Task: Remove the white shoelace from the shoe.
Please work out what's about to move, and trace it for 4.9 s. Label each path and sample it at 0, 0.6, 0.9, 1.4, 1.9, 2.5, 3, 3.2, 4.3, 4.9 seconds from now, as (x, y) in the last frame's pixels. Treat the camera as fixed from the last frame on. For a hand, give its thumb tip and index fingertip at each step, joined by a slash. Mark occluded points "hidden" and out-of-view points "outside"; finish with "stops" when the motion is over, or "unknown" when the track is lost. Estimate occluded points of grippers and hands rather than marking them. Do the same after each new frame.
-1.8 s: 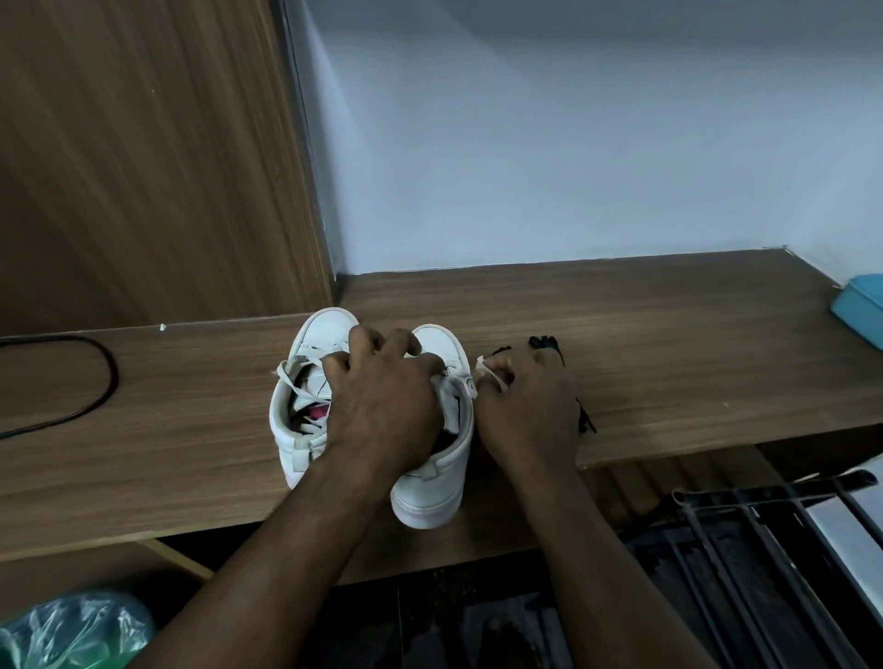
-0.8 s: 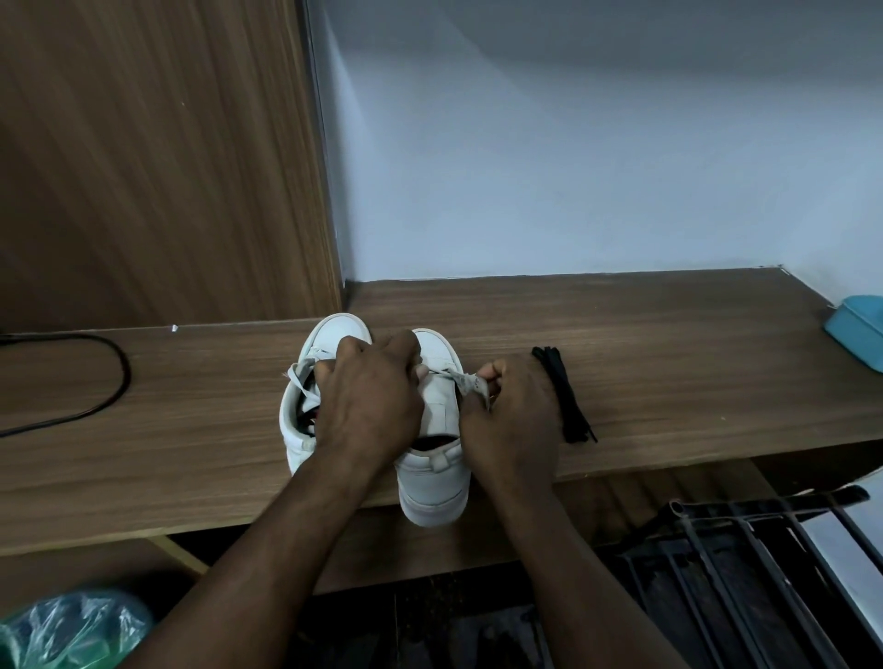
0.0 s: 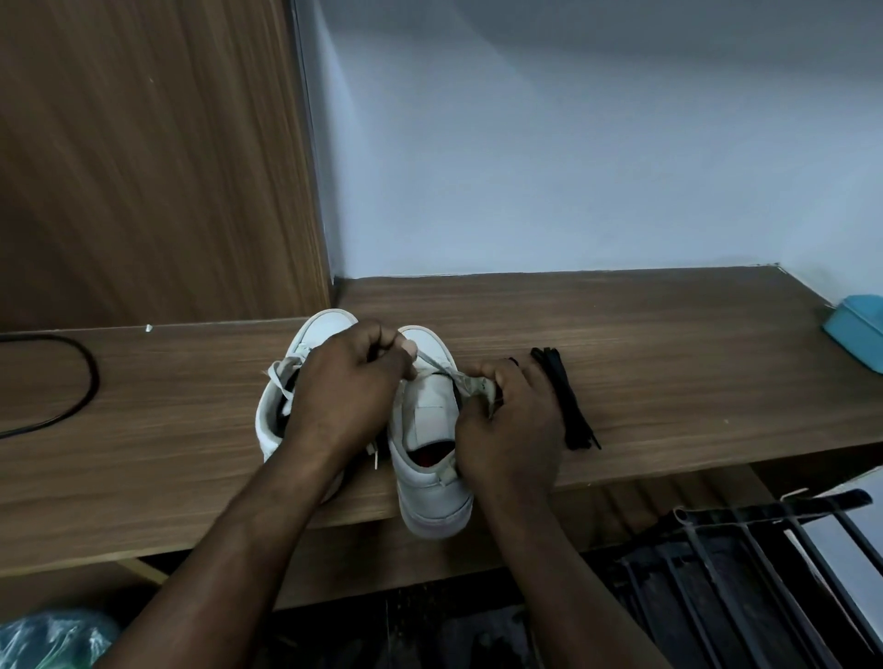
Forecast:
white shoelace: (430, 363) (410, 344) (427, 374) (405, 355) (423, 344) (437, 364) (433, 377) (433, 367) (409, 363) (425, 367)
left hand: (407, 336)/(411, 353) (391, 314)/(398, 321) (421, 364)/(405, 377) (405, 306)/(391, 311) (394, 326)/(411, 340) (405, 348)/(414, 356) (415, 376)/(413, 364) (425, 354)/(423, 360) (381, 364)/(381, 351) (403, 356)/(399, 381)
right hand: (478, 397)/(470, 370) (468, 393)/(462, 372) (469, 390)/(466, 371) (470, 390)/(467, 369) (470, 387)/(466, 367) (468, 386)/(465, 364) (469, 386)/(465, 365) (471, 385)/(467, 366) (472, 378)/(472, 369) (459, 395)/(435, 356)

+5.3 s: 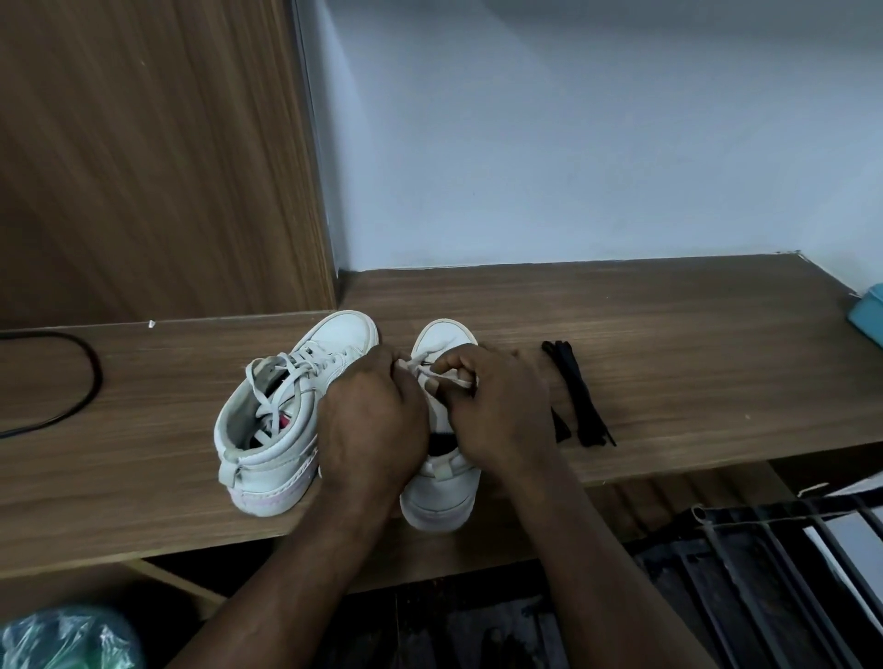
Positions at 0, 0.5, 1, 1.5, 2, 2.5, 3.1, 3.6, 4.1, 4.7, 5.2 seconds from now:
white shoelace: (439, 374) (456, 364) (437, 357) (444, 354) (474, 340) (448, 347) (434, 350) (475, 359) (436, 351) (476, 368) (497, 368)
left hand: (394, 360)/(400, 367) (394, 361)/(400, 370) (391, 360)/(391, 357) (394, 363)/(394, 369) (396, 363)/(396, 371) (394, 362)/(394, 375) (393, 363)/(395, 371) (396, 363)/(400, 371) (393, 361)/(395, 370) (407, 365)/(425, 350) (454, 360)/(458, 353)
right hand: (429, 377)/(434, 368) (499, 337)/(490, 340) (446, 357)/(441, 364) (471, 343)/(461, 335) (524, 320)/(511, 325) (439, 356)/(455, 337) (456, 347)/(456, 346) (530, 307)/(519, 324) (469, 342)/(460, 355) (506, 356)/(501, 381) (504, 370)/(517, 366)

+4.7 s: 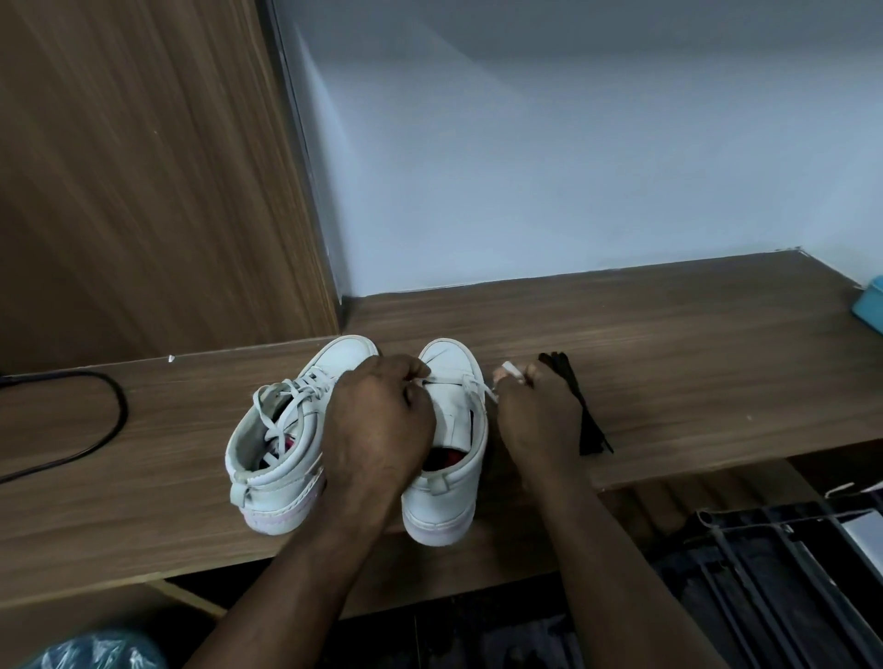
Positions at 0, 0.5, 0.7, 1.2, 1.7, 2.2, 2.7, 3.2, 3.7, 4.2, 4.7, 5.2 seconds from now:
white shoelace: (476, 383) (496, 383) (489, 385) (463, 378) (459, 369) (459, 375) (465, 373) (404, 367) (461, 375) (454, 372) (393, 359) (405, 375)
left hand: (408, 384)/(425, 370) (454, 377)/(459, 370) (457, 378)/(455, 370) (416, 347)/(429, 342) (429, 340)/(440, 348) (438, 347)/(437, 355) (460, 354)/(446, 354) (393, 304)/(403, 304) (423, 356)/(439, 359) (439, 340)/(433, 353) (374, 295)/(383, 293) (385, 369)/(384, 375)
right hand: (504, 370)/(501, 395) (503, 384)/(514, 380) (494, 384)/(495, 404) (468, 390)/(492, 384) (472, 394)/(484, 393) (473, 390)/(484, 395) (474, 390)/(487, 392) (471, 388)/(483, 393) (475, 391)/(488, 395) (478, 390)/(491, 391) (478, 386)/(493, 393) (475, 388)/(487, 379)

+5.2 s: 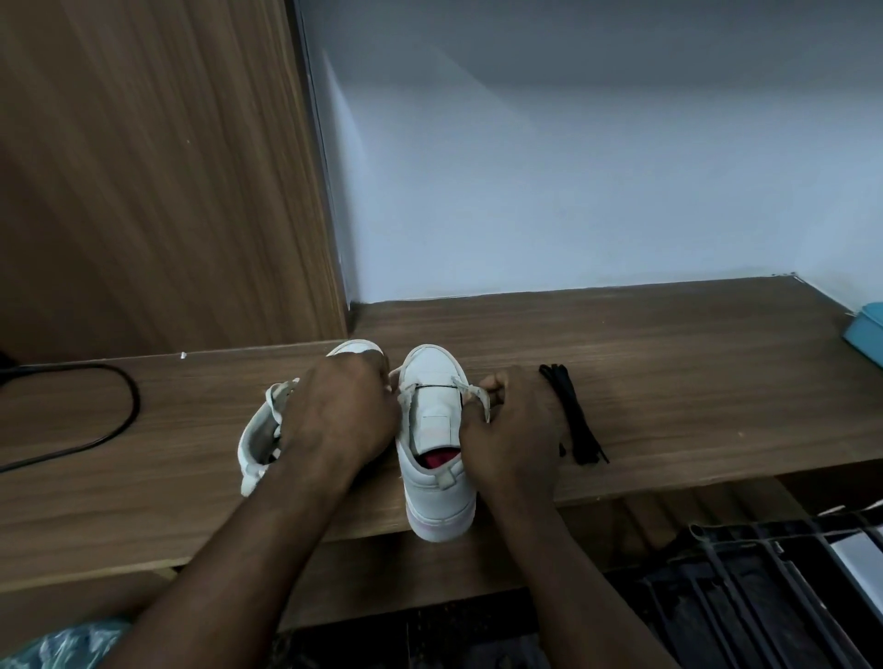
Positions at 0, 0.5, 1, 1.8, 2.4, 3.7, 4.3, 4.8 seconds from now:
white sneaker: (436, 443) (441, 444) (431, 444) (433, 444) (422, 446) (416, 453) (409, 454) (407, 459)
white shoelace: (403, 382) (399, 383) (404, 389) (443, 341) (390, 341) (381, 345) (275, 269) (391, 380)
left hand: (384, 375)/(383, 382) (427, 409)/(408, 422) (405, 411)/(400, 420) (409, 407)/(393, 402) (390, 333)/(404, 355) (373, 339)/(396, 325) (263, 220)/(276, 213) (371, 374)/(412, 350)
right hand: (470, 396)/(481, 388) (469, 382)/(478, 394) (428, 387)/(417, 371) (477, 277)/(469, 273) (447, 345)/(431, 338) (429, 387)/(411, 364) (401, 364)/(399, 366) (408, 334)/(402, 323)

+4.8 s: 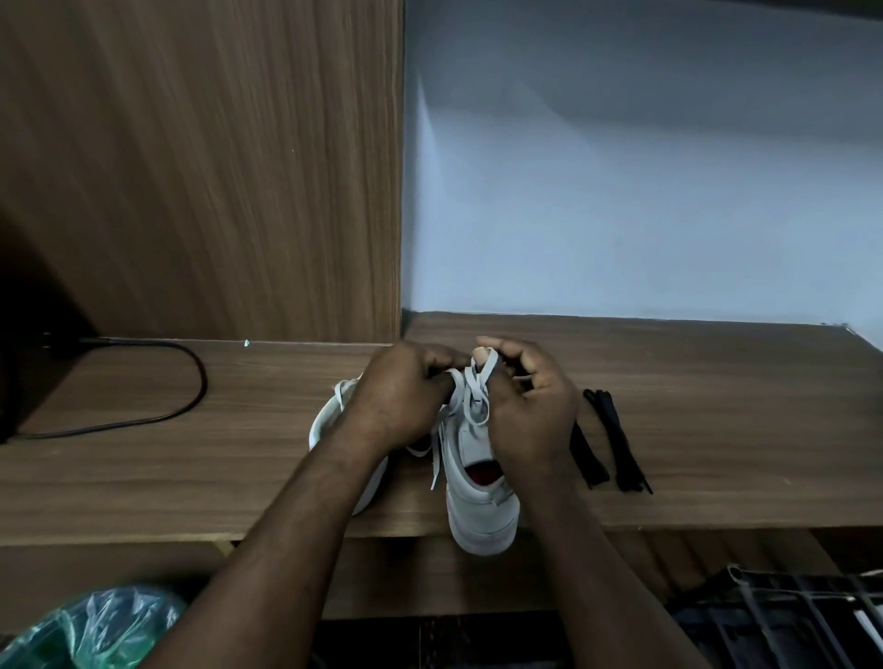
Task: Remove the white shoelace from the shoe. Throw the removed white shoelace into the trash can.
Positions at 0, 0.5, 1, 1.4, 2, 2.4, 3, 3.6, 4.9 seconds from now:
white shoelace: (470, 389) (459, 358) (401, 341) (467, 393) (429, 359) (422, 348) (459, 366) (394, 355) outside
left hand: (441, 381)/(482, 363) (431, 344)/(457, 333) (343, 290)/(357, 276) (447, 399)/(478, 387) (390, 319)/(426, 306) (344, 353)/(348, 360) (460, 408)/(472, 414) (354, 378)/(348, 352) outside
right hand: (484, 347)/(483, 337) (478, 371)/(477, 327) (475, 373)/(471, 364) (488, 313)/(497, 299) (442, 353)/(409, 378) (456, 349)/(439, 351) (451, 299)/(445, 280) (370, 385)/(375, 390) outside

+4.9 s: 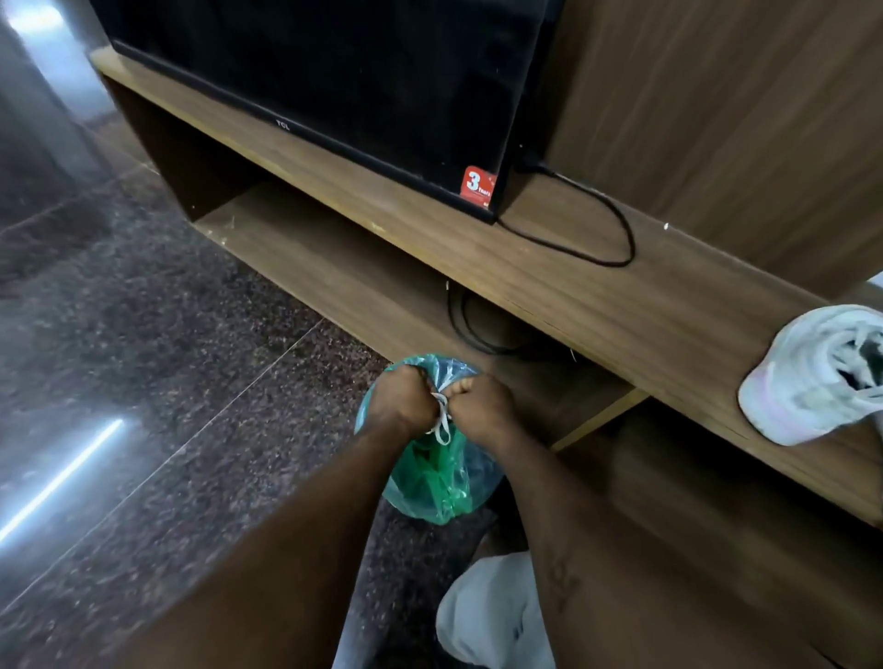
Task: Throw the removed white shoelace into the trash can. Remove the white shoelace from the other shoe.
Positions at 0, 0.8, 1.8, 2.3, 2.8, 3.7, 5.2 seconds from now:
white sneaker: (821, 372) (821, 372) (819, 384) (825, 390) (847, 398) (873, 411) (881, 412)
white shoelace: (441, 411) (433, 444) stops
white shoelace: (844, 352) (844, 352) (844, 352) (844, 352) (844, 352) (868, 393) (847, 375)
left hand: (431, 401)/(432, 400) (436, 404)/(445, 415) outside outside outside (849, 362)/(854, 334) outside
right hand: (452, 404)/(447, 412) (481, 408)/(467, 403) outside outside outside outside outside

